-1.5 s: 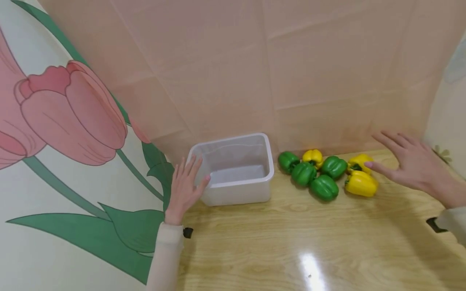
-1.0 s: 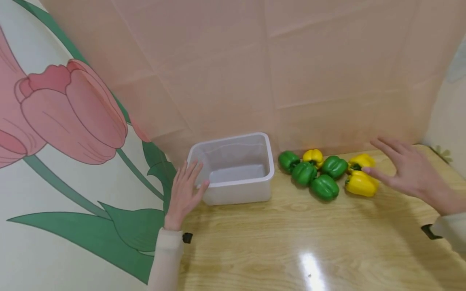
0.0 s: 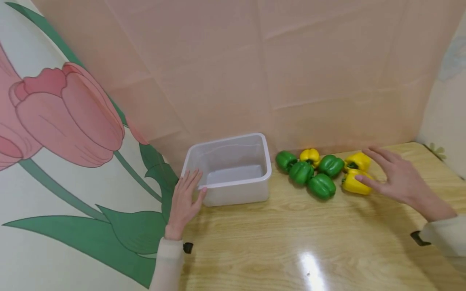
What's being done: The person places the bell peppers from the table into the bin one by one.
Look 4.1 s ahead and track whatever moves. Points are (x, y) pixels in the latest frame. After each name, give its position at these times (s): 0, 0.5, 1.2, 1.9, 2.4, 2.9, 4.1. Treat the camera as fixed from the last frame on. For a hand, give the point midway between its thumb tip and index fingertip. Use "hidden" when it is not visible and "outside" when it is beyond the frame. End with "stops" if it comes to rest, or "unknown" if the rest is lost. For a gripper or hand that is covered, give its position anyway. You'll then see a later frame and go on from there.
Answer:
right hand: (370, 164) (367, 169) (364, 173) (357, 178) (355, 179) (354, 180) (352, 181)

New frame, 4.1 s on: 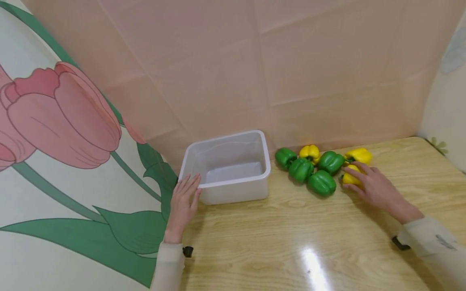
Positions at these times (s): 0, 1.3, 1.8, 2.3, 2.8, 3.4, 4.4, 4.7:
yellow bell pepper: (355, 176) (357, 175) (360, 172) (361, 167) (357, 164) (352, 160) (340, 153) (337, 151)
right hand: (353, 178) (356, 178) (358, 174) (357, 167) (355, 164) (348, 157) (338, 152) (334, 151)

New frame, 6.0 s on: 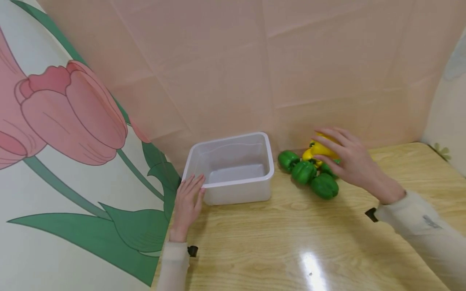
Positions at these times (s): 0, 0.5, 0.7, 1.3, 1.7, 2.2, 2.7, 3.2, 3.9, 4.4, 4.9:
yellow bell pepper: (325, 148) (321, 148) (319, 147) (314, 148) (310, 147) (306, 146) (302, 146) (298, 146) (288, 143) (282, 142) (278, 140)
right hand: (322, 147) (317, 148) (316, 148) (310, 148) (306, 148) (302, 150) (298, 151) (293, 151) (286, 149) (278, 148) (275, 146)

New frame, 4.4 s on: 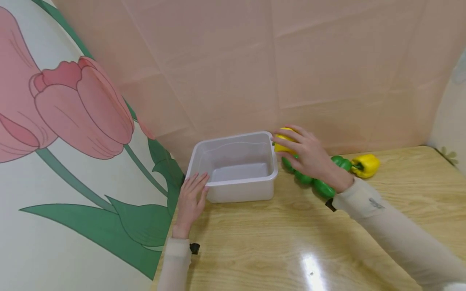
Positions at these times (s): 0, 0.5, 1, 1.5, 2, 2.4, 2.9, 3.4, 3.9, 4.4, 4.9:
yellow bell pepper: (287, 141) (282, 140) (277, 139) (272, 138) (266, 137) (263, 135) (260, 136) (255, 136) (250, 137) (246, 139) (245, 141)
right hand: (282, 147) (280, 145) (274, 144) (269, 144) (263, 143) (260, 140) (257, 141) (252, 141) (247, 140) (244, 141) (245, 144)

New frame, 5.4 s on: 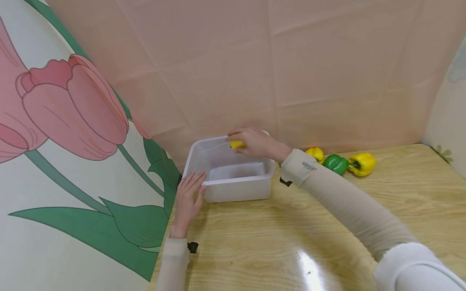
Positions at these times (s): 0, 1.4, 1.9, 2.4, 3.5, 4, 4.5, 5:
yellow bell pepper: (239, 143) (227, 176) stops
right hand: (239, 146) (239, 145) (241, 145) (247, 146) (256, 148) (261, 147) (270, 148) (280, 151)

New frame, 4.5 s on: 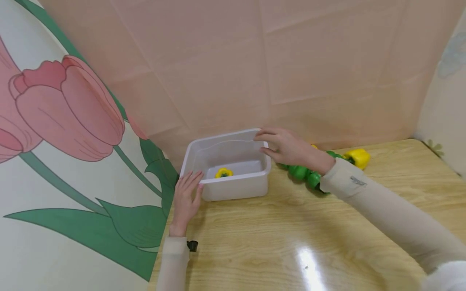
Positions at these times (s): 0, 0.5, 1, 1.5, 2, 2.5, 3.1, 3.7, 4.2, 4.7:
right hand: (266, 146) (276, 149) (282, 151) (289, 153) (294, 153) (299, 155) (305, 157) (308, 158) (311, 160) (316, 164)

